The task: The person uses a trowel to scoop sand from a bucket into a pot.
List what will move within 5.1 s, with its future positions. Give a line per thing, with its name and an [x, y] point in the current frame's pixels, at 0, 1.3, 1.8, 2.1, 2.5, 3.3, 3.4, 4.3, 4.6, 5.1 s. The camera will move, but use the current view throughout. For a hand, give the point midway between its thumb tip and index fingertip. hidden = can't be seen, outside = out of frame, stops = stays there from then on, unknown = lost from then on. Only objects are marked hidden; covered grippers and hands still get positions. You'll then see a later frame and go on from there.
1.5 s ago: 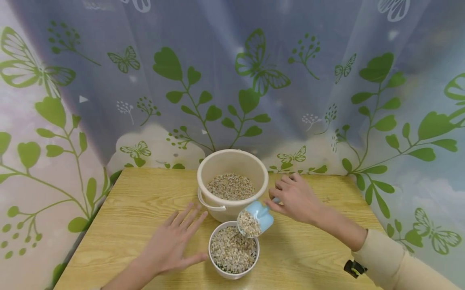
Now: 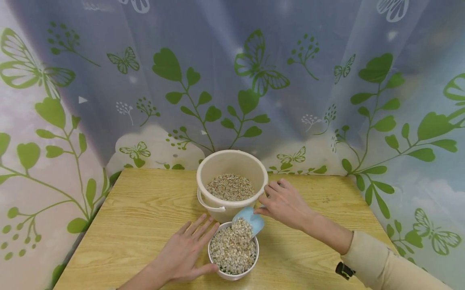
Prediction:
light blue plastic trowel: [249, 222] [246, 230] [250, 217] [250, 206] [249, 192] [242, 178] [242, 178] [241, 174] [242, 174] [245, 176]
right hand: [258, 203] [256, 212] [261, 199] [263, 190] [262, 177] [252, 165] [252, 164] [245, 162] stops

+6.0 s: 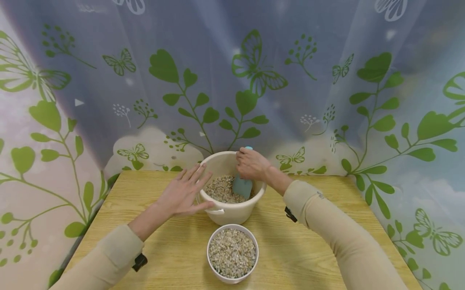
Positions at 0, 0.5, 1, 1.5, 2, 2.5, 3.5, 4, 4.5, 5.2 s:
light blue plastic trowel: [243, 184] [243, 188] [242, 192] [239, 193] [236, 192] [235, 191] [238, 187] [242, 185] [246, 185] [252, 195]
right hand: [242, 171] [244, 177] [241, 181] [240, 182] [239, 181] [239, 179] [247, 175] [251, 175] [256, 174] [263, 184]

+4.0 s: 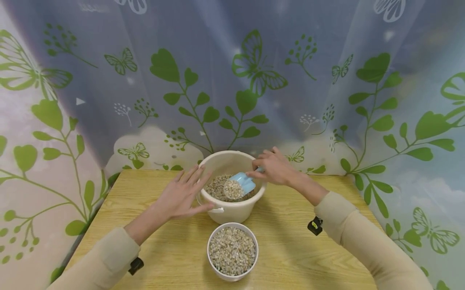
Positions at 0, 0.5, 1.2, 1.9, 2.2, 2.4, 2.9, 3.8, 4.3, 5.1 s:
light blue plastic trowel: [242, 184] [246, 184] [252, 193] [260, 214] [260, 220] [258, 222] [256, 225] [259, 227] [250, 227] [240, 224]
left hand: [214, 186] [214, 193] [211, 208] [207, 230] [211, 237] [214, 239] [217, 241] [218, 240] unknown
right hand: [251, 174] [256, 173] [263, 183] [270, 200] [270, 205] [269, 206] [266, 208] [268, 210] [258, 207] [250, 206]

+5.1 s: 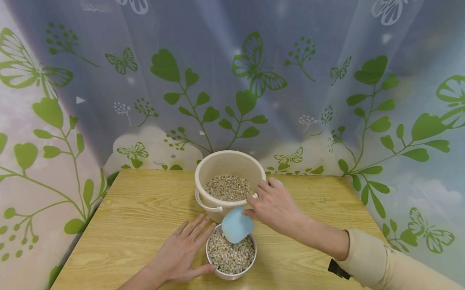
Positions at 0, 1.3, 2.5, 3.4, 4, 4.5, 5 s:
light blue plastic trowel: [239, 223] [249, 195] [242, 182] [241, 184] [237, 187] stops
left hand: [217, 239] [208, 221] [213, 191] [216, 188] unknown
right hand: [249, 205] [262, 182] [254, 172] [247, 171] [242, 173] [241, 175] [238, 172]

